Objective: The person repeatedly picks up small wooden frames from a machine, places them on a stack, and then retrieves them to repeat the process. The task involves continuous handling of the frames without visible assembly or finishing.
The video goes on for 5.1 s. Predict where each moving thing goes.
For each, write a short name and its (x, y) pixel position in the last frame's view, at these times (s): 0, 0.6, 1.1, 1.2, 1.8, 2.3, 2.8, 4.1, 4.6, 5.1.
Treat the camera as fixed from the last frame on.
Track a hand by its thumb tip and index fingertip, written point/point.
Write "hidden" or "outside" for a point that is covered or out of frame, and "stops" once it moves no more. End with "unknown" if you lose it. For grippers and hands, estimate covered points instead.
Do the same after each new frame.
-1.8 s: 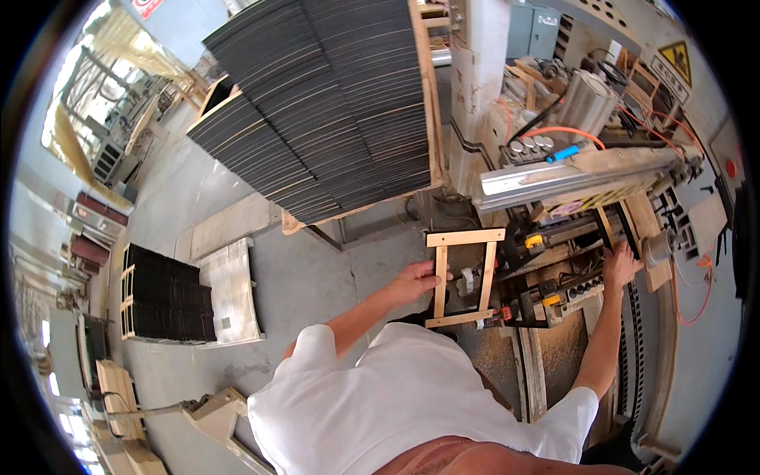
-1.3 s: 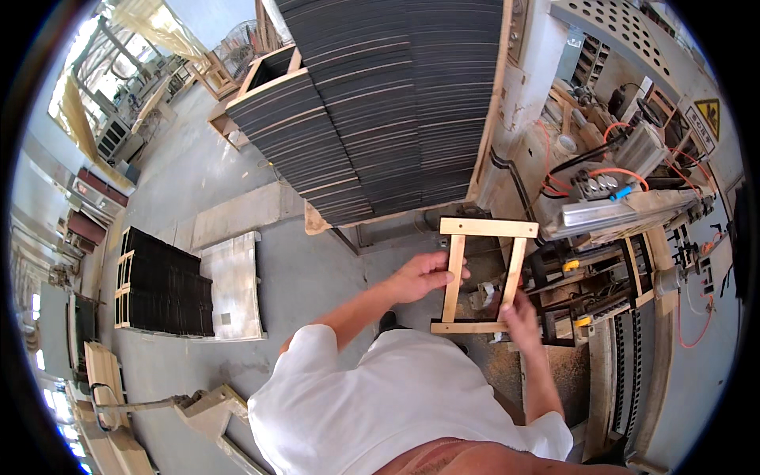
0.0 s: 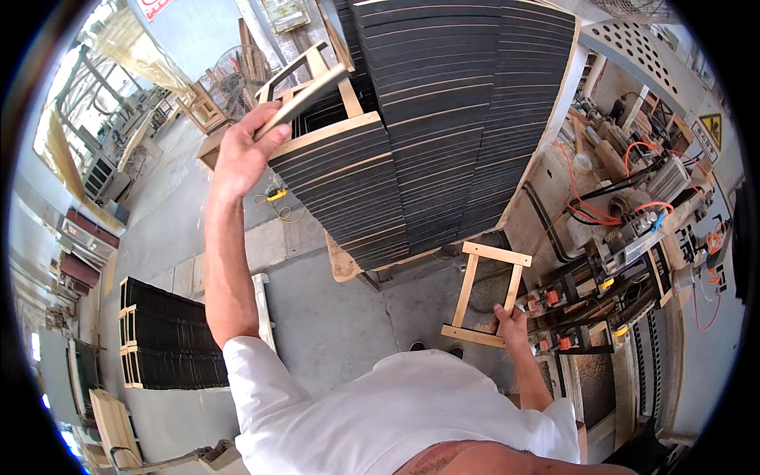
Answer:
small wooden frame with black edges: (488, 294) (490, 274) (371, 160) (320, 151) (267, 99) (338, 103) (323, 96) hidden hidden hidden
small wooden frame with black edges: (299, 85) (317, 100) (299, 117) (299, 117) (299, 117) hidden hidden hidden hidden hidden
left hand: (289, 130)/(285, 114) (313, 145)/(307, 128) (283, 183)/(307, 167) (267, 176)/(293, 176) (222, 110)/(234, 108) (331, 147)/(325, 119) (309, 134)/(307, 115) (538, 287)/(544, 274) (599, 353)/(601, 350) (649, 261)/(639, 267)
right hand: (497, 306)/(498, 313) (500, 294)/(503, 297) (412, 197)/(412, 202) (360, 174)/(363, 181) (482, 307)/(482, 305) (497, 340)/(495, 339) (524, 351)/(522, 352) (675, 407)/(689, 399) unknown

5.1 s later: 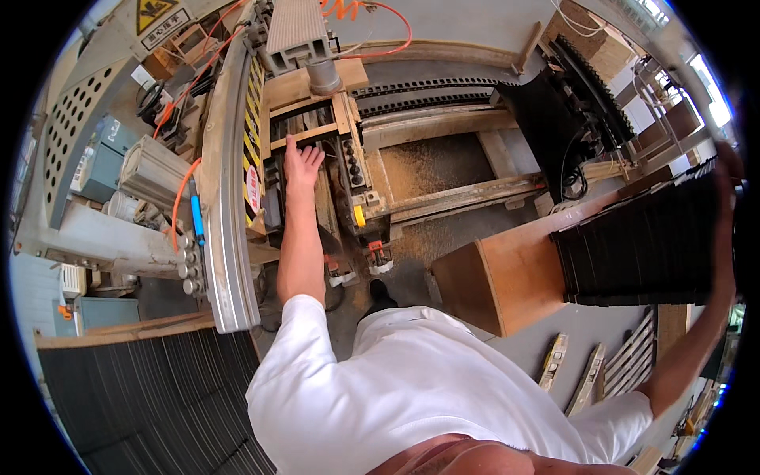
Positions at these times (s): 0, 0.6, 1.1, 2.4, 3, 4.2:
small wooden frame with black edges: (304, 125) (308, 165) (316, 197) (330, 307) (306, 329) outside
small wooden frame with black edges: hidden (310, 154) (303, 135) (297, 124) (298, 123) (300, 133)
left hand: (288, 141)/(297, 148) (317, 192)/(314, 181) (318, 222)/(312, 211) (332, 326)/(328, 320) (316, 350)/(307, 347) outside

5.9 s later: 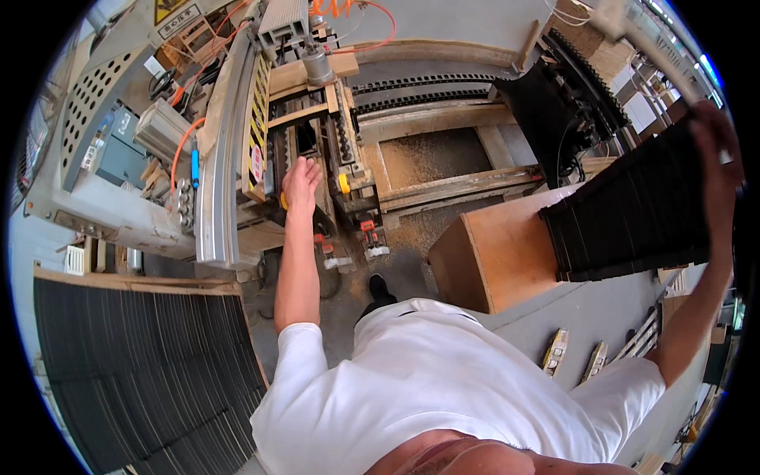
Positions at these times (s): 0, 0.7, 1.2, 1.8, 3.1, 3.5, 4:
small wooden frame with black edges: (298, 104) (298, 104) (291, 148) (306, 213) (322, 294) (311, 295) (246, 353)
small wooden frame with black edges: (665, 53) (345, 109) (296, 139) (295, 111) (291, 112) stops
left hand: (299, 158)/(305, 158) (294, 139)/(296, 138) (304, 168)/(303, 159) (314, 253)/(308, 241) (328, 309)/(325, 305) (321, 309)/(317, 306) (273, 380)/(258, 375)
right hand: (699, 135)/(701, 112) (363, 137)/(358, 129) (320, 160)/(315, 151) (311, 122)/(305, 120) (302, 130)/(295, 117) (302, 127)/(298, 115) (305, 123)/(304, 108)

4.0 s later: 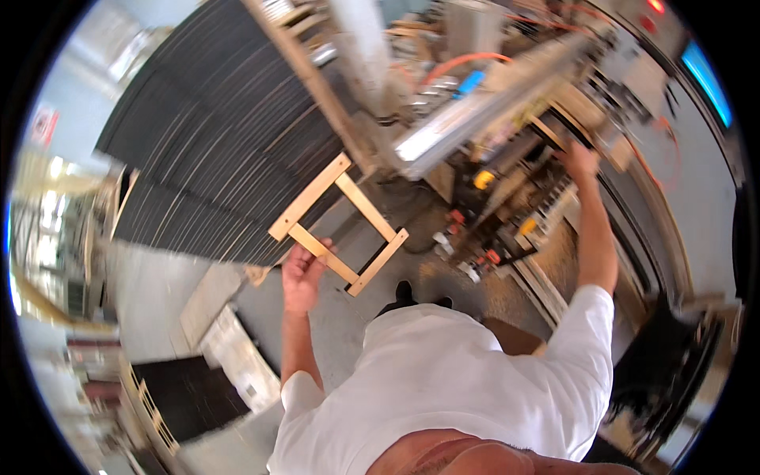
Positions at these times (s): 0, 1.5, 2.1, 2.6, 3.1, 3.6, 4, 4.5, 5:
small wooden frame with black edges: (338, 224) (129, 166) hidden hidden hidden hidden hidden hidden hidden
small wooden frame with black edges: (563, 131) (567, 141) (567, 141) (567, 141) (567, 141) (540, 159) (527, 181) (480, 233) (460, 233)
small wooden frame with black edges: hidden hidden hidden hidden (638, 239) (548, 164) (563, 143) (561, 137) (561, 135)
left hand: (323, 257)/(321, 240) (153, 229)/(155, 223) (417, 276)/(408, 284) (525, 183)/(526, 185) (545, 136)/(542, 143) (525, 181)/(531, 173) (503, 197)/(509, 189) (442, 255)/(449, 243) (427, 251)/(432, 243)
right hand: (559, 155)/(571, 146) (595, 267)/(610, 257) unknown

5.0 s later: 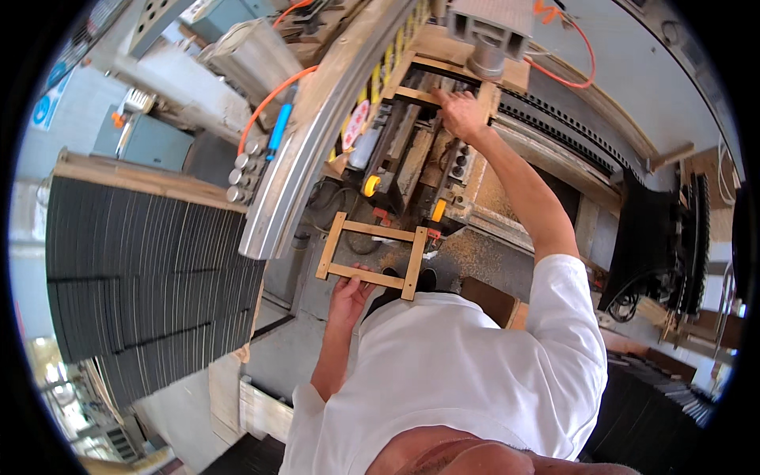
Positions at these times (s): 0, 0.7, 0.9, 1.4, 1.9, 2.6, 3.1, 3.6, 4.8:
small wooden frame with black edges: (372, 255) (346, 277) (324, 289) (160, 430) (94, 359) hidden hidden hidden hidden
small wooden frame with black edges: (442, 84) (440, 77) (446, 76) (445, 79) (442, 93) (442, 93) (442, 93) (442, 93) (430, 138)
left hand: (358, 277)/(359, 265) (353, 277)/(351, 265) (338, 291)/(331, 276) (182, 439)/(168, 423) (91, 377)/(95, 372) (257, 348)/(262, 345) (347, 272)/(349, 270) (405, 203)/(411, 199) (426, 164)/(432, 154)
right hand: (444, 113)/(441, 96) (453, 96)/(447, 80) (452, 94)/(448, 78) (455, 94)/(454, 74) (350, 196)/(346, 176) (538, 323)/(566, 302) unknown

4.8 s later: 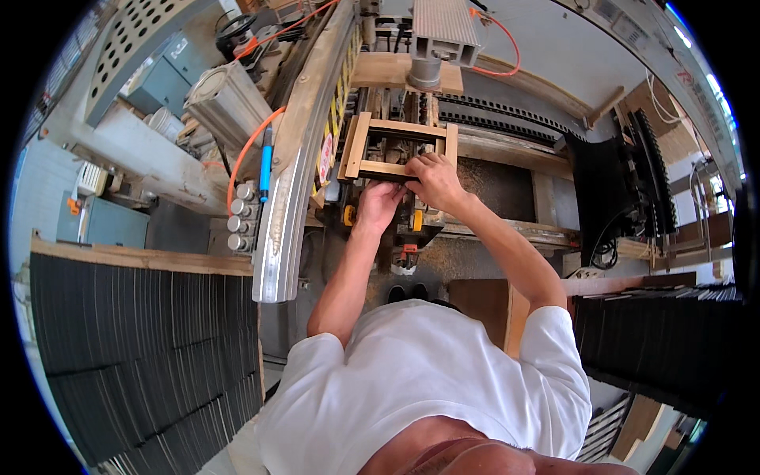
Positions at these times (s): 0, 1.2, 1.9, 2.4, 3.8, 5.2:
small wooden frame with black edges: (389, 157) (373, 270) (326, 330) outside outside (108, 467)
small wooden frame with black edges: (401, 148) (386, 105) (377, 106) (369, 135) stops
left hand: (389, 183)/(391, 172) (361, 302)/(358, 289) (320, 353)/(311, 341) outside (140, 467)/(104, 451) (130, 465)/(102, 443)
right hand: (414, 180)/(413, 171) (390, 132)/(391, 125) (391, 128)/(393, 117) (382, 116)/(383, 109) (352, 323)/(351, 320) (378, 324)/(377, 318)

